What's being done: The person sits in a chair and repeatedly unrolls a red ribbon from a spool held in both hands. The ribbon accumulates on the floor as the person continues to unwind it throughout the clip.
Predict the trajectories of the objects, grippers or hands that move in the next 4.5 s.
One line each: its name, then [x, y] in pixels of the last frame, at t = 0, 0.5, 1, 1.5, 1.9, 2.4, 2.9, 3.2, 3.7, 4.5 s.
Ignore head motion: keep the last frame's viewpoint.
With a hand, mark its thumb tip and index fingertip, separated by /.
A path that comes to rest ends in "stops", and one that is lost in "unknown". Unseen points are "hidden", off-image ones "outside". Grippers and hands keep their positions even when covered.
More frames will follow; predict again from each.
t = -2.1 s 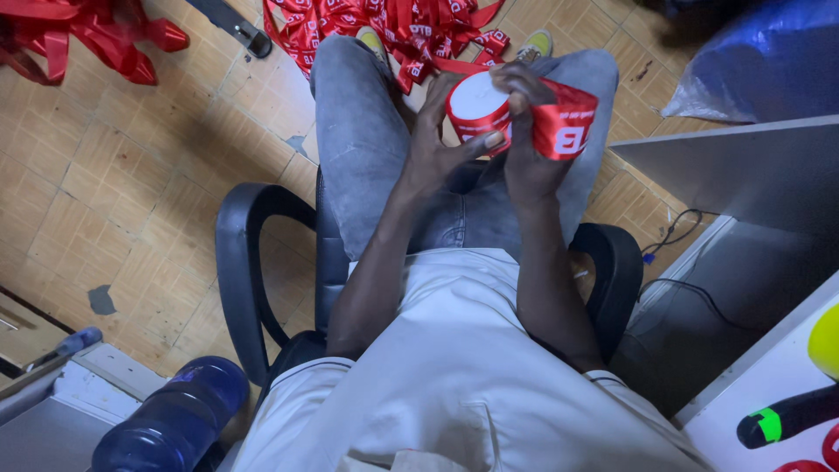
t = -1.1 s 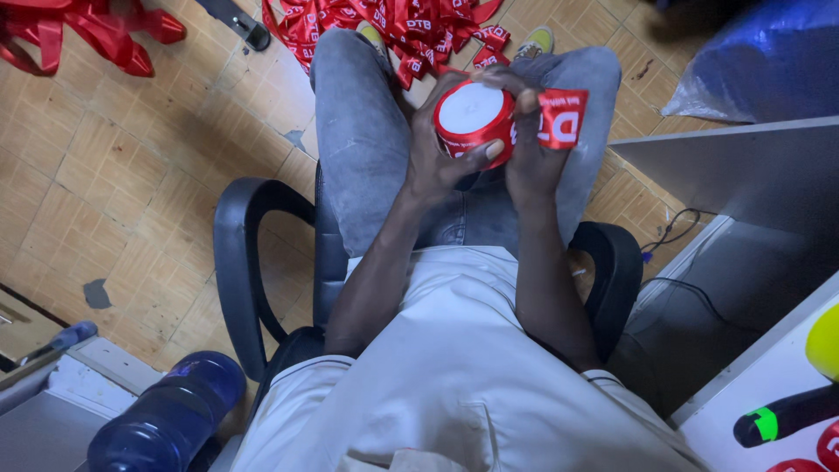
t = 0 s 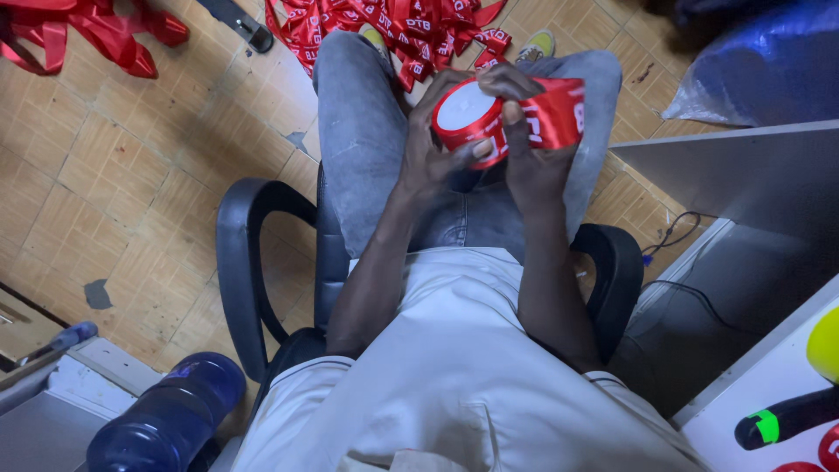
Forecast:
red printed ribbon roll with white core: [469, 122] [482, 106] [480, 132] [471, 135] [472, 125] [478, 116] [462, 126] [467, 135] [472, 116] [477, 136]
left hand: [490, 142]/[482, 84] [494, 129]/[482, 76] [483, 159]/[491, 91] [480, 159]/[484, 93] [498, 151]/[488, 94] [499, 140]/[490, 86] [488, 148]/[473, 90] [482, 160]/[476, 85] [488, 139]/[480, 83] [478, 167]/[482, 91]
right hand: [510, 101]/[493, 86] [522, 97]/[526, 73] [525, 97]/[518, 80] [513, 102]/[500, 89] [512, 110]/[493, 100] [517, 106]/[502, 95] [502, 129]/[483, 100] [505, 112]/[480, 97] [508, 104]/[489, 87] [516, 106]/[491, 98]

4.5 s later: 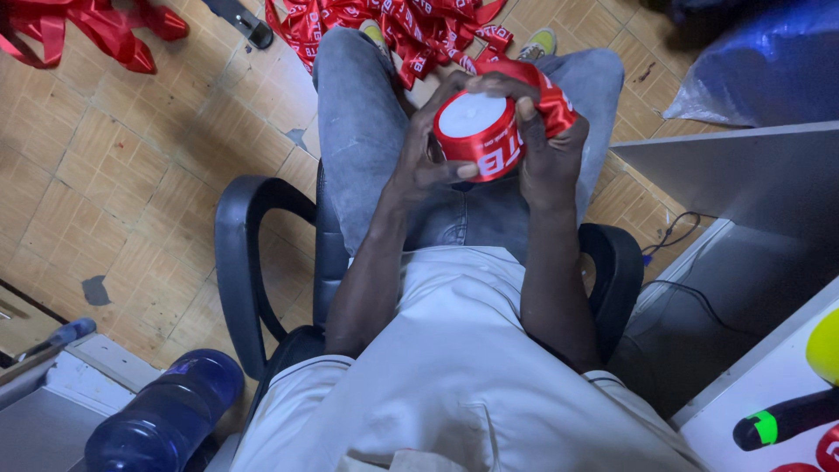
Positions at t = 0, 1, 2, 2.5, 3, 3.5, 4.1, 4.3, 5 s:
red printed ribbon roll with white core: [477, 132] [476, 125] [474, 126] [478, 131] [489, 110] [482, 118] [477, 130] [475, 134] [485, 120]
left hand: [478, 164]/[482, 87] [495, 157]/[489, 92] [491, 161]/[493, 89] [483, 165]/[507, 109] [505, 137]/[511, 84] [493, 152]/[497, 83] [479, 168]/[500, 82] [475, 170]/[499, 82] [497, 155]/[495, 77]
right hand: [516, 102]/[492, 94] [516, 105]/[517, 97] [540, 77]/[487, 70] [667, 110]/[632, 60] [536, 107]/[529, 73] [527, 103]/[520, 85] [520, 98]/[502, 84] [516, 96]/[494, 92] [531, 95]/[514, 80]

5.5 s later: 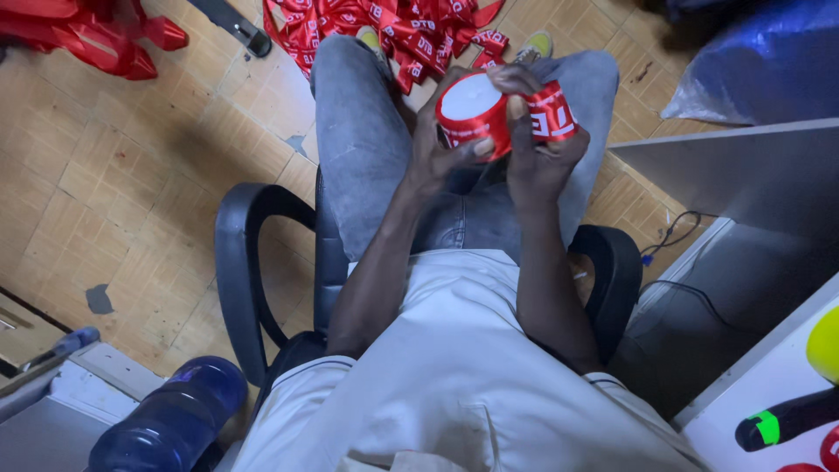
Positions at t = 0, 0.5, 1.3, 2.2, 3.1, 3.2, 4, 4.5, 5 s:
red printed ribbon roll with white core: [473, 114] [481, 111] [475, 119] [465, 116] [476, 117] [482, 133] [489, 111] [496, 111] [486, 128]
left hand: [492, 141]/[486, 77] [504, 132]/[492, 73] [497, 142]/[490, 83] [496, 136]/[478, 84] [496, 149]/[486, 79] [487, 164]/[490, 83] [498, 138]/[493, 76] [491, 145]/[493, 89] [482, 152]/[489, 90]
right hand: [517, 95]/[500, 86] [522, 96]/[511, 82] [515, 100]/[499, 88] [510, 111]/[490, 99] [519, 103]/[506, 90] [525, 101]/[508, 92] [531, 99]/[518, 81] [533, 91]/[515, 81] [527, 94]/[504, 86]

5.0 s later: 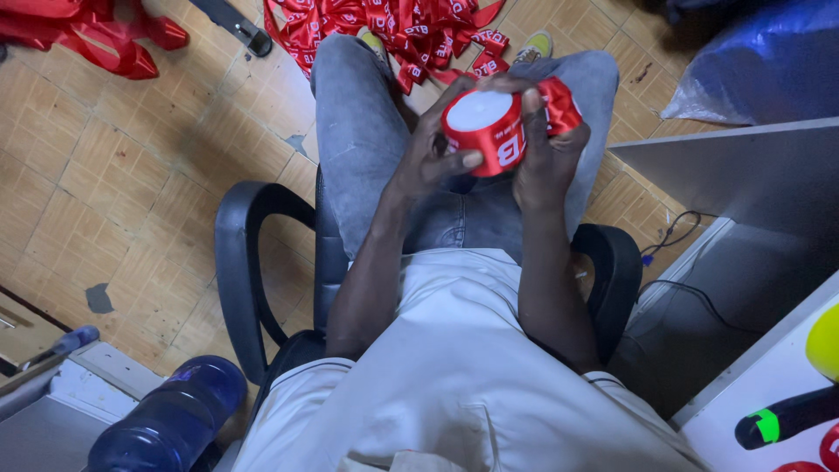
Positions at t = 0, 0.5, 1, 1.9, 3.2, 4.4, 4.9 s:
red printed ribbon roll with white core: [485, 130] [485, 144] [485, 131] [489, 128] [441, 109] [470, 132] [482, 119]
left hand: [481, 154]/[488, 93] [479, 168]/[493, 97] [497, 165]/[495, 92] [485, 166]/[495, 93] [456, 116]/[456, 80] [482, 160]/[479, 85] [499, 146]/[488, 81]
right hand: [526, 96]/[503, 88] [523, 100]/[491, 100] [531, 108]/[523, 99] [533, 97]/[500, 95] [551, 78]/[540, 86] [510, 104]/[491, 93] [524, 106]/[506, 92]

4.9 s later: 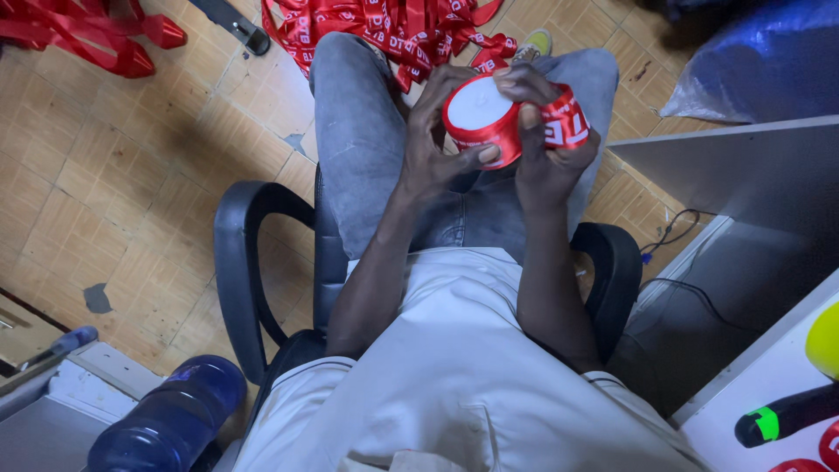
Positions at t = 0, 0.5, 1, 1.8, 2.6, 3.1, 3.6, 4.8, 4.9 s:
red printed ribbon roll with white core: [482, 119] [488, 109] [496, 67] [478, 108] [490, 90] [496, 97] [495, 101] [496, 97] [495, 94]
left hand: [500, 146]/[489, 81] [507, 133]/[494, 70] [508, 102]/[503, 38] [491, 136]/[491, 57] [506, 119]/[497, 54] [495, 124]/[496, 74] [495, 129]/[500, 81] [505, 129]/[495, 57] [510, 125]/[498, 63]
right hand: [525, 106]/[507, 92] [533, 109]/[571, 98] [546, 55]/[525, 40] [524, 68]/[498, 64] [535, 80]/[511, 62] [537, 77]/[516, 67] [541, 81]/[529, 63] [542, 81]/[521, 62] [538, 82]/[523, 60]

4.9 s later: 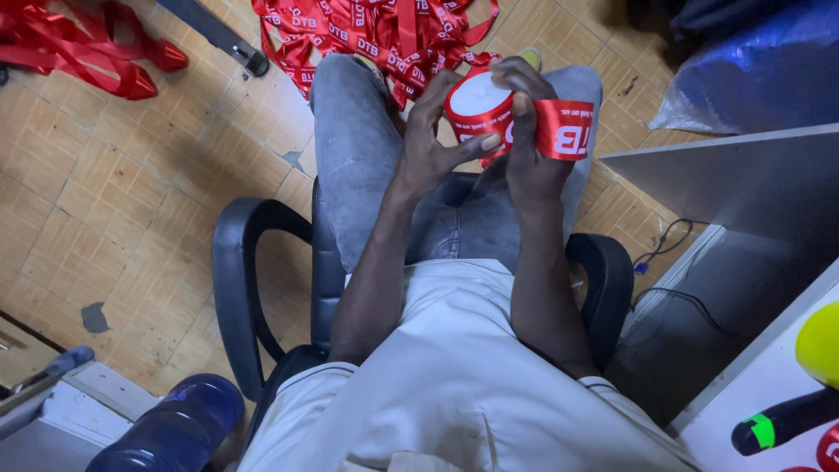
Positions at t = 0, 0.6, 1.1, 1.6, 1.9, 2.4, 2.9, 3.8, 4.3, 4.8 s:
red printed ribbon roll with white core: [481, 111] [479, 121] [478, 118] [478, 121] [484, 121] [471, 119] [489, 117] [477, 136] [478, 116] [481, 112]
left hand: [497, 140]/[484, 83] [494, 153]/[486, 91] [496, 145]/[486, 93] [498, 146]/[489, 92] [508, 147]/[488, 88] [494, 137]/[479, 91] [502, 149]/[487, 82] [490, 174]/[485, 101] [504, 149]/[482, 83] [500, 148]/[482, 80]
right hand: [520, 101]/[506, 80] [526, 102]/[517, 83] [521, 102]/[499, 87] [521, 104]/[495, 91] [532, 106]/[507, 88] [512, 116]/[504, 96] [531, 112]/[508, 91] [522, 109]/[494, 104] [521, 107]/[500, 85] [517, 103]/[501, 87]

